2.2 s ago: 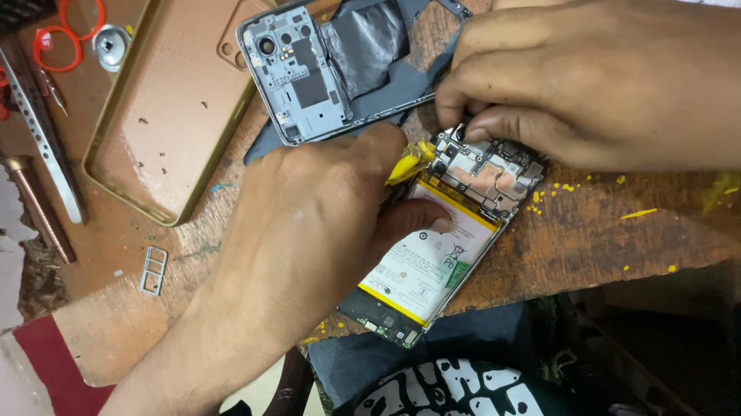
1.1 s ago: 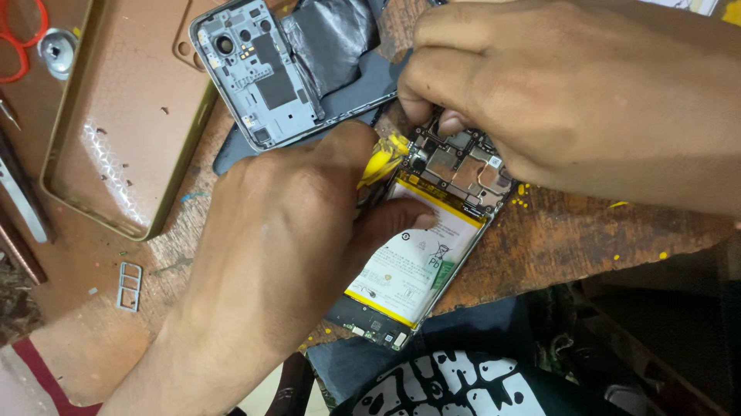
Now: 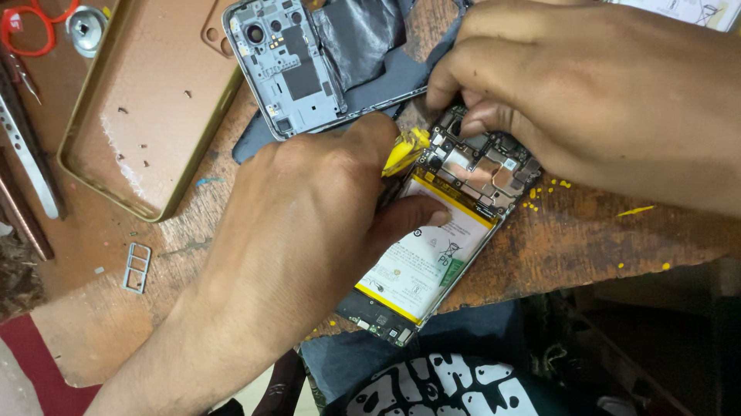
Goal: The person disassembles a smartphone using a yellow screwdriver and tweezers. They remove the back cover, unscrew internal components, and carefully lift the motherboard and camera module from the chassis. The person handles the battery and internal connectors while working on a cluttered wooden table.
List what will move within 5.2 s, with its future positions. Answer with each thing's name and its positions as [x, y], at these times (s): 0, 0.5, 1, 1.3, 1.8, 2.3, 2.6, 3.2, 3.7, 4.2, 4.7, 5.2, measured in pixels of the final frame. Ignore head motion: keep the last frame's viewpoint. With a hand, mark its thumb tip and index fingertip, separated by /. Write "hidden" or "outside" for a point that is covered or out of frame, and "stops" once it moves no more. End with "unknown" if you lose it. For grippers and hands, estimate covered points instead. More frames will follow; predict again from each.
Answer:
yellow screwdriver: [398, 156] [399, 158] [401, 156] [402, 156] [397, 163] [438, 200] [437, 196] [471, 200] [476, 204] [476, 216] [472, 221] [479, 198]
open phone chassis with battery: [428, 242] [428, 243] [427, 241] [429, 243] [429, 233] [437, 232] [441, 232] [459, 240] [469, 243] [470, 244] [478, 245] [470, 244]
left hand: [438, 214]/[381, 185] [437, 215]/[386, 179] [436, 214]/[389, 179] [438, 217]/[387, 185] [441, 215]/[388, 170] [434, 218]/[460, 180] [438, 221]/[488, 173] [456, 222]/[473, 194] [436, 208]/[460, 201] [441, 218]/[513, 174] [437, 219]/[498, 181] [454, 207]/[471, 187]
right hand: [470, 127]/[447, 100] [475, 133]/[449, 110] [504, 118]/[459, 104] [479, 126]/[465, 109] [522, 195]/[486, 152] [531, 234]/[460, 148] [525, 221]/[457, 142] [519, 225]/[479, 154] [517, 224]/[490, 151] [517, 202]/[500, 146] [494, 186]/[511, 154] [502, 173]/[498, 145]

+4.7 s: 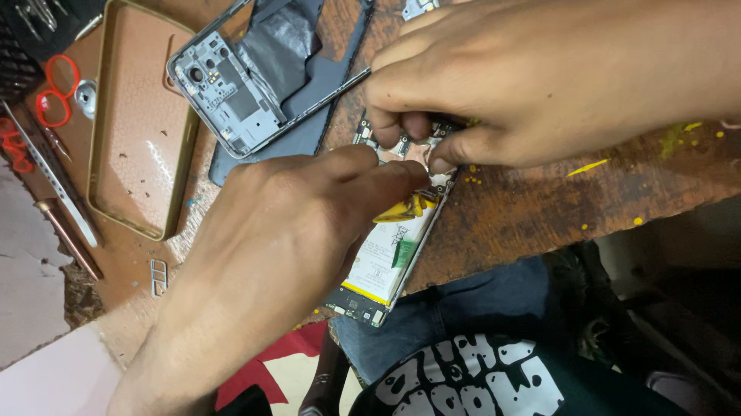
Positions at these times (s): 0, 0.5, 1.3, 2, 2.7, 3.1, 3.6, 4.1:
yellow screwdriver: [394, 210] [398, 186] [407, 211] [372, 192] [370, 219] [371, 173] [365, 183] [249, 205]
open phone chassis with battery: [390, 233] [385, 233] [389, 235] [380, 237] [377, 232] [373, 231] [375, 232] [349, 235]
left hand: [360, 213]/[413, 166] [375, 199]/[388, 177] [374, 213]/[413, 179] [382, 225]/[369, 164] [327, 217]/[362, 166] [345, 204]/[349, 185] [367, 210]/[345, 180] [297, 234]/[241, 173]
right hand: [423, 170]/[427, 136] [434, 155]/[413, 130] [423, 169]/[414, 135] [449, 166]/[410, 126] [458, 160]/[415, 146] [464, 149]/[442, 141] [456, 145]/[430, 132] [463, 160]/[356, 94]

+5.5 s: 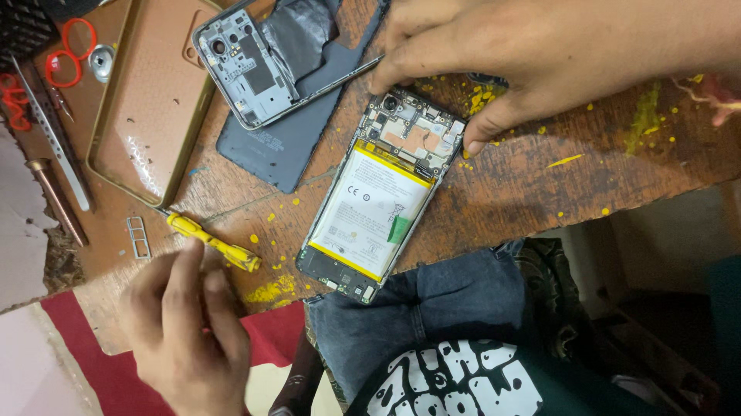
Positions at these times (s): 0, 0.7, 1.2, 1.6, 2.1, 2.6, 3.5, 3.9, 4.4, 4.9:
open phone chassis with battery: [381, 196] [368, 203] [369, 206] [357, 206] [376, 211] stops
metal tweezers: [53, 139] [53, 139] [53, 139] [53, 139] [53, 139] [70, 155] [116, 200] [257, 179] [302, 230] [306, 223]
left hand: [216, 275]/[192, 238] [361, 290]/[265, 234] [352, 296]/[265, 217] [340, 312]/[238, 252] [44, 276]/[13, 258] [113, 165]/[108, 163] [181, 165]/[208, 149] [352, 164]/[381, 138] [352, 183]/[356, 164] [348, 181]/[354, 159]
right hand: [477, 142]/[367, 83] [472, 139]/[382, 82] [477, 173]/[409, 121] [492, 158]/[407, 97] [447, 33]/outside [457, 33]/[435, 16] [522, 183]/[418, 111] [532, 188]/[419, 108] [534, 191]/[423, 121] [524, 185]/[424, 109]

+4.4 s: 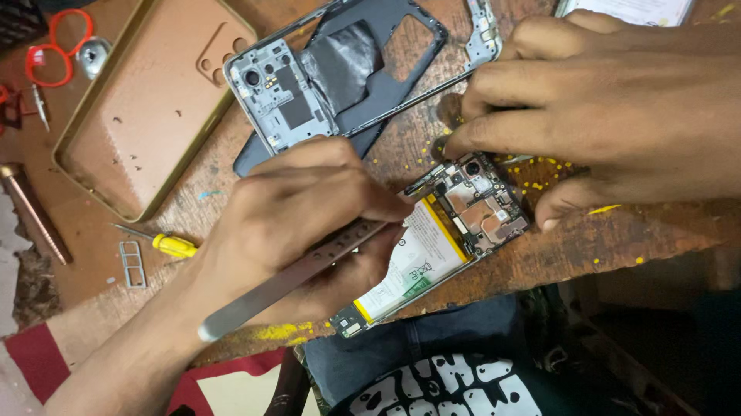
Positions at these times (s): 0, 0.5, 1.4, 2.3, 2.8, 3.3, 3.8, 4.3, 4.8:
metal tweezers: [318, 263] [322, 255] [290, 162] [297, 224] [312, 263] [311, 265] [304, 263] [307, 259] [298, 259]
left hand: [387, 230]/[397, 214] [382, 226]/[395, 208] [389, 192]/[396, 173] [401, 215]/[387, 203] [405, 220]/[395, 222] [411, 229]/[399, 220] [404, 229]/[390, 222] [405, 231]/[396, 221] [411, 220]/[399, 214]
right hand: [559, 232]/[446, 148] [549, 224]/[447, 136] [540, 225]/[452, 133] [538, 233]/[441, 138] [540, 242]/[450, 139] [540, 246]/[456, 140] [537, 248]/[455, 137] [532, 239]/[454, 139] [543, 234]/[472, 146]

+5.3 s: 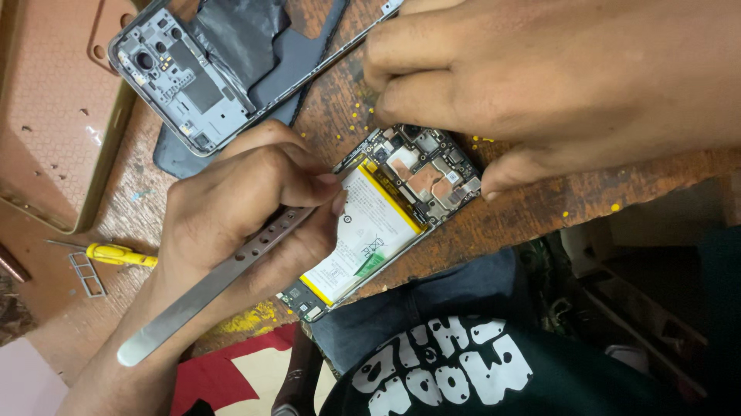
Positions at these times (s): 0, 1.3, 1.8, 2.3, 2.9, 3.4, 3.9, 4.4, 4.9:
open phone chassis with battery: [370, 220] [365, 223] [365, 223] [365, 223] [365, 223] [365, 223] [365, 223] [365, 223] [318, 229]
metal tweezers: [237, 266] [276, 323] [306, 328] [249, 289] [276, 293] [405, 320] [418, 320] [417, 232] [402, 240]
left hand: [339, 205]/[318, 200] [348, 232]/[317, 240] [348, 258]/[325, 248] [325, 242]/[295, 236] [353, 235]/[329, 238] [423, 262]/[404, 265] [433, 241]/[413, 251] [421, 251]/[414, 252] [400, 259]/[402, 278]
right hand: [501, 192]/[402, 111] [505, 200]/[446, 71] [503, 201]/[414, 78] [506, 204]/[422, 86] [487, 207]/[409, 99] [472, 178]/[414, 85] [411, 162]/[387, 149] [437, 157]/[401, 96] [459, 199]/[361, 112]

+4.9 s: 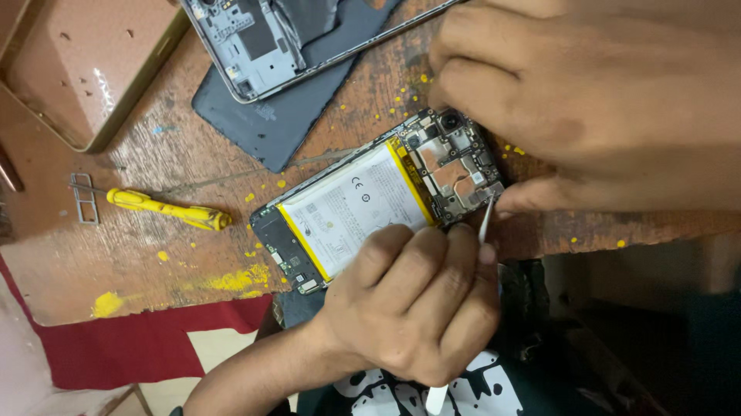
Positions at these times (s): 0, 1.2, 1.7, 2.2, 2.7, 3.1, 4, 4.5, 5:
open phone chassis with battery: [375, 201] [372, 199] [364, 196] [401, 207] [410, 219] [412, 224] [385, 218] [395, 249] [395, 249]
metal tweezers: [483, 229] [477, 233] [371, 299] [393, 253] [400, 235] [400, 232] [348, 236] [392, 280] [278, 215]
phone motherboard with copper shielding: [453, 165] [454, 161] [456, 159] [453, 162] [455, 162] [456, 162] [507, 145] hidden [496, 35]
left hand: [475, 247]/[474, 265] [466, 255]/[457, 280] [410, 232]/[390, 222] [444, 234]/[396, 166] [449, 231]/[408, 148] [450, 234]/[406, 149] [430, 234]/[377, 137] unknown
right hand: [520, 207]/[458, 97] [528, 203]/[454, 89] [524, 190]/[442, 86] [516, 204]/[441, 90] [521, 208]/[438, 88] [515, 207]/[444, 85] [580, 212]/[479, 46] [615, 180]/outside [553, 48]/outside

